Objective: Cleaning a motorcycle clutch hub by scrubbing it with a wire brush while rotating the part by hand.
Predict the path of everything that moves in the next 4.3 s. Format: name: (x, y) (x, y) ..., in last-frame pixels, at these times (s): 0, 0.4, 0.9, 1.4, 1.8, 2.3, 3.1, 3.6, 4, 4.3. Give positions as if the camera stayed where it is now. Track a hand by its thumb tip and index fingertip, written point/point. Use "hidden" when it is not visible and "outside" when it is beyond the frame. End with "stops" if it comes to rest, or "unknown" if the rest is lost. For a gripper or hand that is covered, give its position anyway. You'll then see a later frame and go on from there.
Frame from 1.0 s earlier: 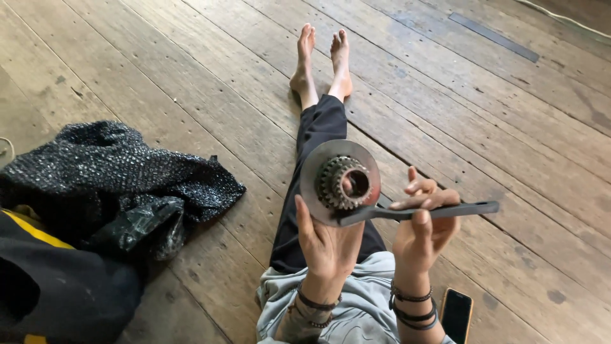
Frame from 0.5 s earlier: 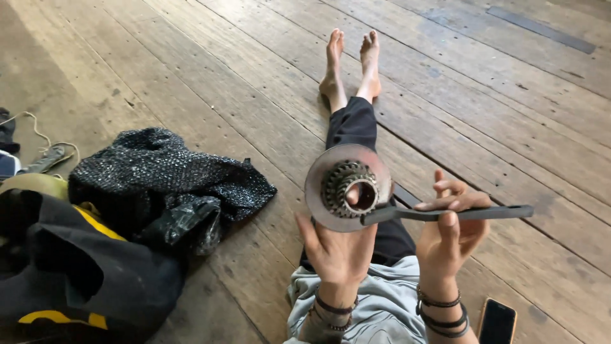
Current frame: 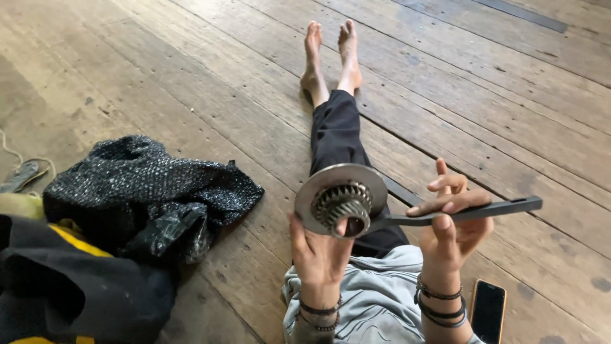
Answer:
metal clutch hub with gears: (341, 202) (349, 214) (375, 218) (365, 221) (374, 228) (368, 223) (327, 197) (333, 200) (336, 203) (346, 211)
gray-handled wire brush: (454, 214) (471, 212) (467, 207) (454, 208) (437, 219) (468, 207) (438, 211) (411, 228) (467, 201) (486, 214)
left hand: (290, 215)/(318, 183) (301, 212)/(345, 200) (341, 214)/(386, 210) (318, 214)/(383, 199) (325, 220)/(396, 209) (315, 218)/(377, 205) (287, 229)/(302, 179) (297, 236)/(310, 190) (289, 220)/(313, 183) (295, 222)/(323, 189)
right hand: (441, 213)/(449, 209) (459, 210)/(469, 207) (477, 207)/(481, 204) (455, 208)/(464, 205) (427, 225)/(439, 212) (476, 204)/(481, 204) (438, 210)/(445, 209) (416, 232)/(421, 224) (471, 196)/(477, 199) (494, 211)/(498, 213)

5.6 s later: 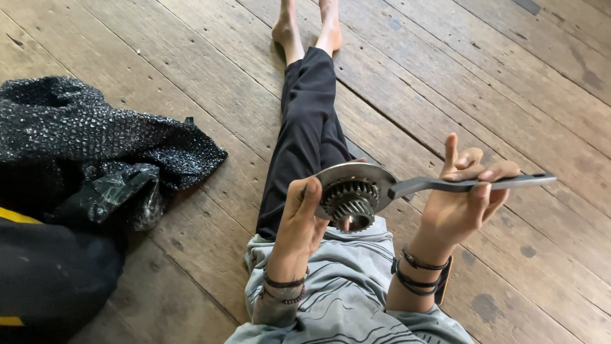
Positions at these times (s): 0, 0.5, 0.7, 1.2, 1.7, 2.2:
metal clutch hub with gears: (350, 195) (354, 199) (362, 203) stops
gray-handled wire brush: (472, 184) (470, 188) (459, 192) (448, 189) (439, 192) (438, 192)
left hand: (314, 184)/(348, 199) (327, 188)/(358, 197) (335, 192)/(375, 183) (332, 189)/(377, 178) (331, 190)/(379, 182) (328, 191)/(383, 183)
right hand: (481, 183)/(482, 183) (482, 186)/(488, 187) (471, 189)/(474, 190) (460, 185)/(462, 188) (452, 189)/(454, 190) (456, 192)/(457, 190)

